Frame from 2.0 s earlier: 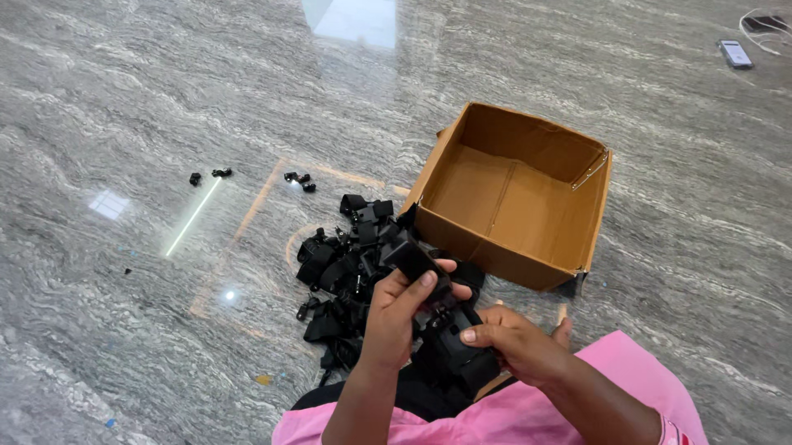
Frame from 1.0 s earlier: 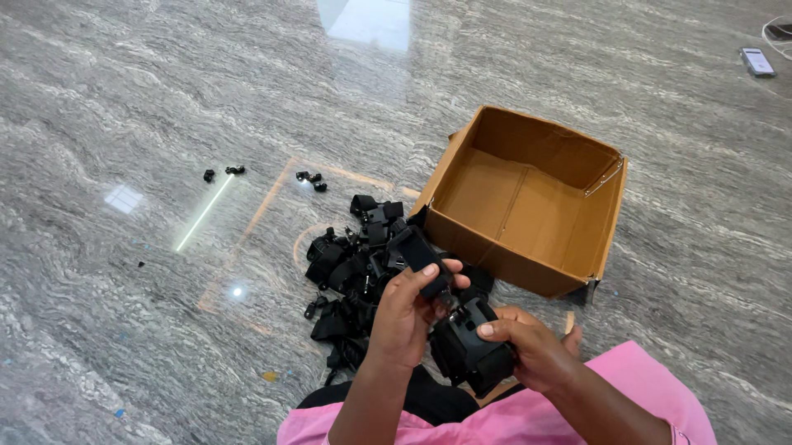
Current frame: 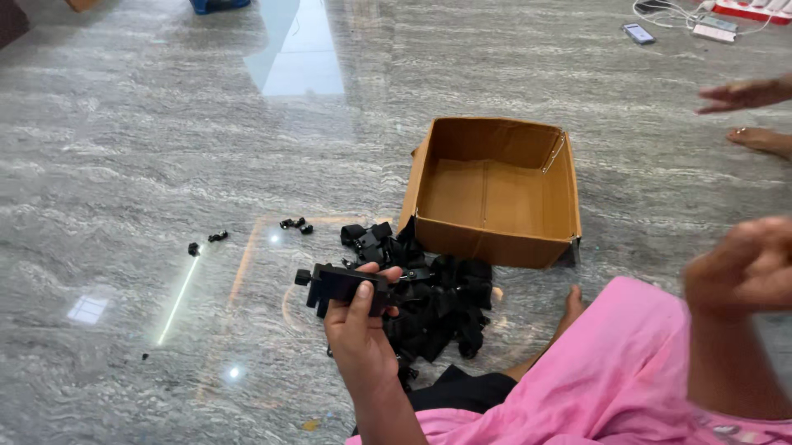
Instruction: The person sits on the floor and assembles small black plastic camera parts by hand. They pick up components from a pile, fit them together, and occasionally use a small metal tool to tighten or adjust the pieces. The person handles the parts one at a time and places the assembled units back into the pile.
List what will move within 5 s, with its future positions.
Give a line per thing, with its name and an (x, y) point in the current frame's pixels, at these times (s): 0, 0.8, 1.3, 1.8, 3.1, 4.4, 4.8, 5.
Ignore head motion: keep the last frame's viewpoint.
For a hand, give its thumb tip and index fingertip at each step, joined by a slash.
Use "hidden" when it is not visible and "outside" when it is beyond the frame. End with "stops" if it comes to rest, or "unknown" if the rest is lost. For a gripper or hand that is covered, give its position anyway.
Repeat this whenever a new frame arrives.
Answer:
black phone clamp holder: (346, 288) (409, 251) (416, 250) (413, 250) (424, 249) (458, 261) stops
left hand: (365, 286)/(368, 268) (421, 247)/(430, 243) (423, 246)/(433, 246) (424, 246)/(434, 242) (431, 248)/(435, 238) (448, 252)/(463, 264) (457, 259)/(477, 272) (457, 258)/(476, 272)
right hand: (701, 209)/(683, 202) (440, 282)/(448, 257) (445, 273)/(451, 253) (447, 272)/(450, 259) (454, 273)/(458, 250) (473, 268)/(486, 254) (482, 275)/(495, 254) (482, 269)/(495, 254)

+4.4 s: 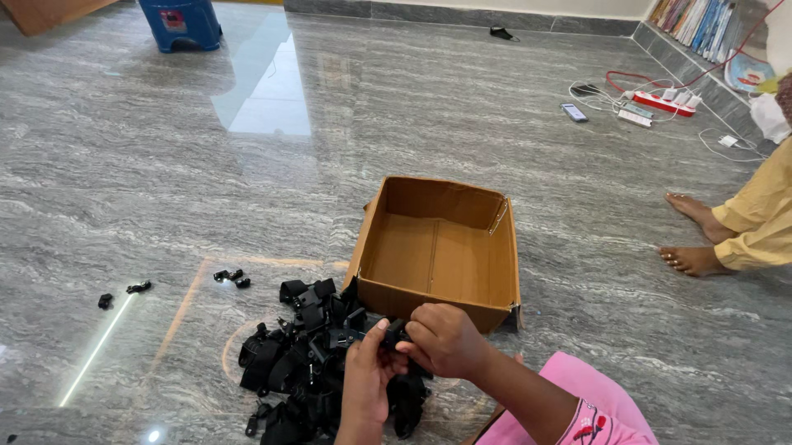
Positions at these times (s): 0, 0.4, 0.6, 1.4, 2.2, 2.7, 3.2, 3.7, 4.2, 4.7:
black phone clamp holder: (386, 336) (391, 336) (390, 336) (379, 349) hidden hidden hidden hidden hidden (445, 342)
left hand: (379, 324)/(395, 336) (388, 331)/(408, 347) (388, 331)/(407, 347) (381, 344)/(396, 342) unknown
right hand: (398, 348)/(413, 332) (404, 359)/(419, 335) (404, 352)/(419, 335) (439, 355)/(428, 334) outside/(458, 423) outside outside outside outside (464, 307)/(455, 321)

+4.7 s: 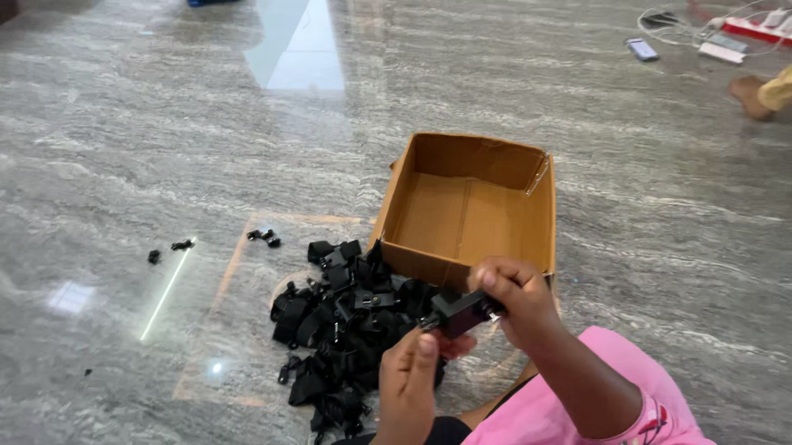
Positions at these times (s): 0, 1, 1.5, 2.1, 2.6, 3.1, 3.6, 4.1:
black phone clamp holder: (463, 313) (408, 295) (365, 290) (359, 289) (362, 294) (379, 293) (379, 294) (359, 294)
black strap with mount plate: hidden hidden hidden (411, 337) (405, 297) (430, 262) (411, 259) (404, 262)
left hand: (430, 336)/(455, 339) (404, 300)/(406, 283) (371, 288)/(365, 268) (366, 287)/(360, 268) (374, 290)/(370, 277) (400, 294)/(399, 291) (400, 291)/(401, 283) (388, 284)/(378, 273)
right hand: (486, 278)/(476, 291) (455, 261)/(446, 251) (435, 299)/(437, 295) (418, 337)/(413, 327) (411, 297)/(413, 297) (450, 244)/(444, 243) (434, 260)/(431, 263) (421, 288)/(415, 286)

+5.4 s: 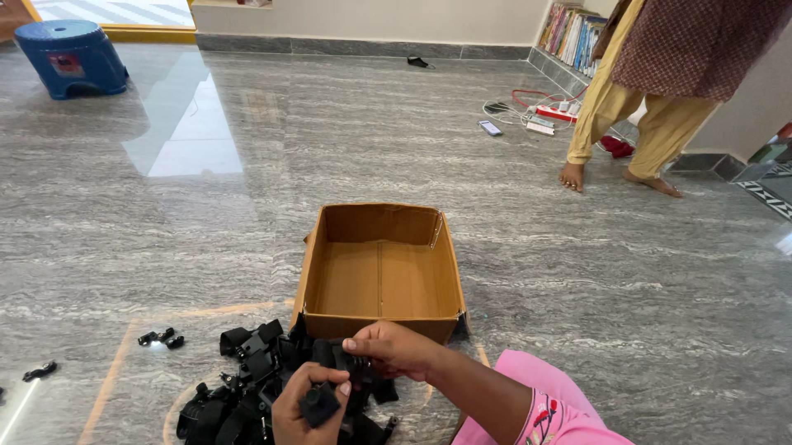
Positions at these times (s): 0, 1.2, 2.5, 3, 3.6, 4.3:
black phone clamp holder: (321, 402) (309, 362) (325, 392) stops
black strap with mount plate: (353, 361) (366, 358) (393, 331) (395, 337) (394, 343) (387, 338)
left hand: (345, 384)/(338, 382) (320, 371)/(313, 341) (357, 396)/(321, 373) (337, 386)/(330, 376) (357, 386)/(331, 375) (348, 392)/(330, 375)
right hand: (349, 339)/(368, 358) (371, 333)/(354, 332) (406, 335)/(396, 313) (404, 345)/(399, 318) (404, 350)/(397, 326) (388, 354)/(393, 354)

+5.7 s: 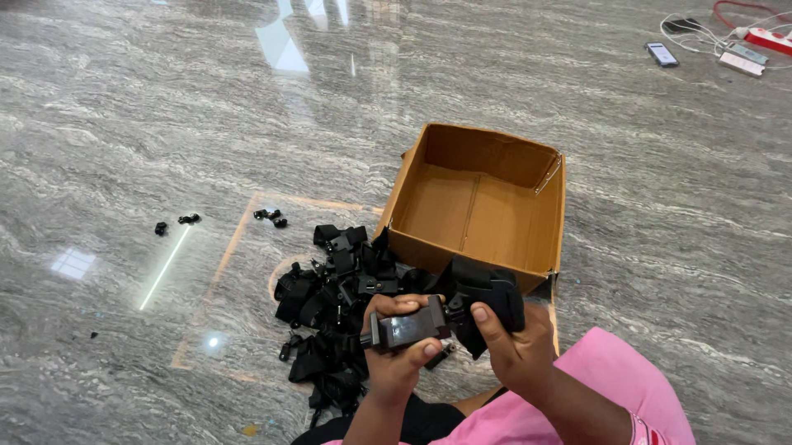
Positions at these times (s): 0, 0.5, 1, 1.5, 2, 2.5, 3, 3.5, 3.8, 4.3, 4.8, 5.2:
black phone clamp holder: (407, 328) (357, 289) (350, 287) (388, 280) (402, 278) (402, 283) (386, 282) (403, 277) (396, 272) (407, 276) (400, 292) (391, 295)
black strap with mount plate: (484, 300) (413, 270) (414, 281) (444, 320) (446, 355) (438, 356) (428, 349) (418, 360) (419, 364) (432, 359) (431, 385) (430, 375)
black thumb screw with metal shaft: hidden hidden (481, 262) (482, 286) (456, 308) (450, 322) (442, 307) (438, 318) (445, 320) (447, 329) (464, 357) (441, 364)
left hand: (439, 343)/(410, 310) (348, 296)/(356, 278) (366, 282)/(361, 263) (421, 306)/(405, 265) (397, 303)/(424, 262) (390, 299)/(420, 265) (406, 311)/(403, 277) (415, 310)/(416, 275) (399, 295)/(414, 269) (396, 292)/(433, 277) (378, 301)/(436, 292) (388, 309)/(425, 299)
right hand: (478, 308)/(473, 311) (487, 258)/(466, 254) (487, 257)/(483, 234) (483, 290)/(492, 274) (466, 316)/(482, 304) (454, 333)/(475, 323) (449, 315)/(457, 295) (443, 308)/(454, 335) (441, 337)/(439, 292) (456, 338)/(460, 323) (462, 368)/(482, 352) (446, 377)/(458, 364)

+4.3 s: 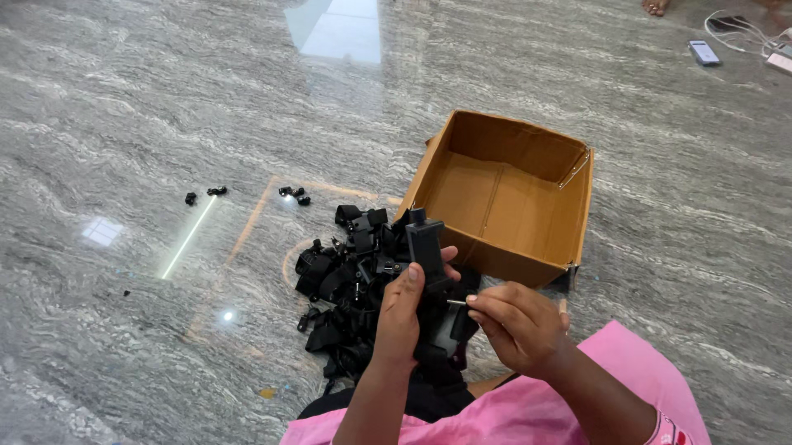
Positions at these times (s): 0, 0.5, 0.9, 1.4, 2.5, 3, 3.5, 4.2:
black phone clamp holder: (426, 251) (417, 266) (409, 268) (408, 281) (422, 276) (444, 271) (442, 272) (436, 268)
black strap with mount plate: (445, 331) (444, 356) (443, 346) (448, 336) (450, 340) (449, 353) (448, 354) (447, 344)
black thumb screw with metal shaft: (463, 303) (478, 331) (454, 337) (460, 331) (467, 313) (473, 326) stops
left hand: (414, 265)/(451, 253) (397, 273)/(453, 268) (406, 281)/(442, 274) (414, 295)/(434, 275) (427, 285)/(454, 274) (430, 270)/(469, 293) (425, 271)/(464, 292) (421, 273)/(464, 285)
right hand: (471, 312)/(476, 298) (475, 341)/(496, 326) (458, 351)/(471, 337) (459, 342)/(475, 336) (467, 324)/(478, 309) (467, 340)/(484, 333) (469, 342)/(483, 330) (468, 333)/(482, 325)

